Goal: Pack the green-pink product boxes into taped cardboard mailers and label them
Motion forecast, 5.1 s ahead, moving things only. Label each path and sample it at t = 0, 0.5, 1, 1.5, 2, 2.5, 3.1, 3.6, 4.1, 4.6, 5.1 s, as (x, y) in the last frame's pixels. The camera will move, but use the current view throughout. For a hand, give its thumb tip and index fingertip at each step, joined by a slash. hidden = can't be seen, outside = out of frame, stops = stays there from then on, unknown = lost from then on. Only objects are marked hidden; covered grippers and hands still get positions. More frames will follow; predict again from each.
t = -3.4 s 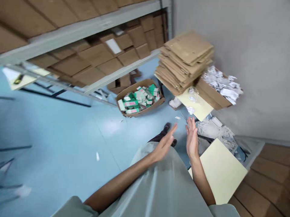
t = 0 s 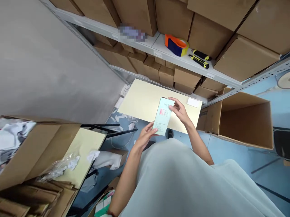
green and pink product box: (163, 116) (147, 103) (132, 97) (134, 93) (151, 93) (153, 91) (154, 94) (150, 95) (152, 99) (151, 106) (167, 97)
left hand: (158, 128)/(158, 122) (143, 114)/(148, 105) (127, 107)/(138, 99) (132, 105)/(141, 98) (143, 104)/(149, 96) (145, 103)/(151, 99) (148, 105)/(150, 99) (142, 105)/(150, 103) (146, 105)/(149, 102) unknown
right hand: (168, 105)/(167, 99) (155, 93)/(159, 90) (139, 86)/(148, 85) (142, 82)/(150, 82) (156, 84)/(163, 83) (164, 82)/(166, 81) (158, 84)/(163, 84) (160, 85)/(162, 85) (155, 88)/(161, 89) (148, 115)/(151, 108) (170, 95)/(175, 90)

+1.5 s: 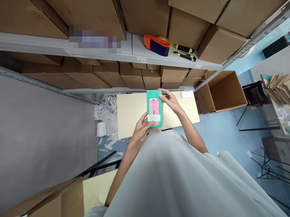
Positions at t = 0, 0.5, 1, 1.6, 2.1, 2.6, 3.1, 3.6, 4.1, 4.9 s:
green and pink product box: (155, 108) (166, 102) (166, 100) (167, 102) (165, 105) (166, 107) (169, 113) (176, 99) (180, 100) (175, 107)
left hand: (154, 121)/(151, 111) (162, 114)/(157, 105) (163, 113)/(160, 107) (165, 113)/(159, 107) (160, 116)/(160, 111) (161, 115)/(158, 110) unknown
right hand: (158, 95)/(157, 91) (169, 91)/(168, 88) (173, 86)/(169, 85) (167, 90)/(166, 89) (171, 91)/(167, 90) (166, 96)/(167, 93) (169, 122)/(169, 115) (180, 96)/(180, 90) (181, 88)/(180, 97) (175, 102)/(172, 113)

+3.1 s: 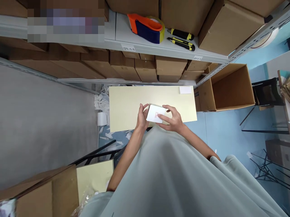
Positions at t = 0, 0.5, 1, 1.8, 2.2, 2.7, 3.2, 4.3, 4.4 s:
green and pink product box: (156, 114) (167, 97) (171, 98) (165, 106) (147, 107) (113, 103) (112, 98) (116, 98) (116, 98)
right hand: (156, 123)/(156, 115) (170, 94)/(172, 87) (175, 84)/(175, 94) (168, 100)/(165, 111) (147, 90)/(143, 95) (113, 96)/(120, 90) (112, 93)/(117, 90) (67, 205)/(69, 191) outside

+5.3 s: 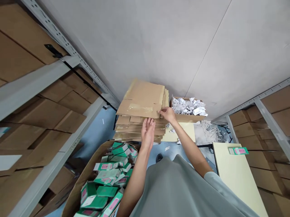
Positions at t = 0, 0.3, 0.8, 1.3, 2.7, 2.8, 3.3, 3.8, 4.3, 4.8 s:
brown cardboard mailer box: (142, 99) (143, 100) (205, 97) outside (281, 197) (282, 198) (280, 202) (287, 204) (281, 200) (284, 199)
left hand: (153, 122)/(147, 117) (143, 120)/(142, 120) (187, 118)/(187, 113) (255, 159)/(249, 154) (256, 179)/(257, 177) (256, 181)/(257, 179) (256, 192)/(253, 183) (258, 182)/(264, 179) (255, 178)/(253, 177) (256, 178)/(254, 177)
right hand: (157, 111)/(159, 113) (154, 109)/(159, 111) (227, 131)/(228, 128) outside (269, 216)/(269, 215) (267, 212)/(267, 210) (257, 204)/(259, 203) (265, 212)/(275, 212) (267, 212)/(264, 208) (270, 212)/(266, 208)

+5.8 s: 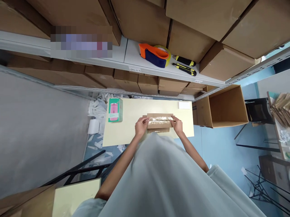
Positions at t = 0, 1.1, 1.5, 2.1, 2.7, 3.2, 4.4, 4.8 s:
brown cardboard mailer box: (159, 122) (152, 119) stops
orange and blue tape dispenser: (155, 55) (155, 54) (159, 95) (158, 117) (161, 125) (164, 128) (156, 137) (159, 122)
left hand: (149, 119)/(150, 119) (150, 73)/(152, 71) (155, 110)/(154, 107) (142, 119)/(141, 111) (150, 130)/(152, 124) (150, 137)/(157, 133) (142, 135)/(143, 135) (134, 123)/(135, 123)
right hand: (171, 120)/(170, 116) (159, 64)/(159, 55) (157, 105)/(157, 99) (156, 127)/(155, 120) (163, 134)/(162, 128) (169, 132)/(166, 133) (155, 145)/(162, 139) (157, 127)/(168, 126)

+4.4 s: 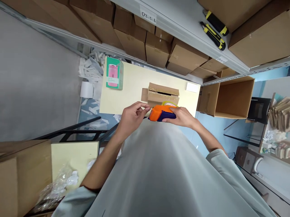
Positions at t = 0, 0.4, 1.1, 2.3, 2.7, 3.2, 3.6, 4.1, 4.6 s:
brown cardboard mailer box: (162, 95) (162, 95) (162, 95) (161, 98) (163, 98) (163, 98) (162, 99) (169, 97) (169, 97)
orange and blue tape dispenser: (162, 113) (167, 98) (165, 94) (168, 97) (193, 102) (195, 102) (188, 102) (195, 77) (174, 2)
left hand: (148, 108)/(149, 108) (139, 93)/(139, 93) (146, 93)/(143, 94) (151, 95)/(150, 94) (150, 95)/(148, 94) (151, 95)/(149, 94) (151, 96)/(149, 95) (191, 83)/(194, 76) (175, 43)/(176, 22)
right hand: (161, 121)/(167, 117) (166, 103)/(176, 104) (161, 97)/(172, 98) (163, 101)/(174, 100) (188, 106)/(196, 108) (191, 105)/(197, 107) (184, 104)/(186, 104) (194, 84)/(194, 77) (169, 15)/(175, 5)

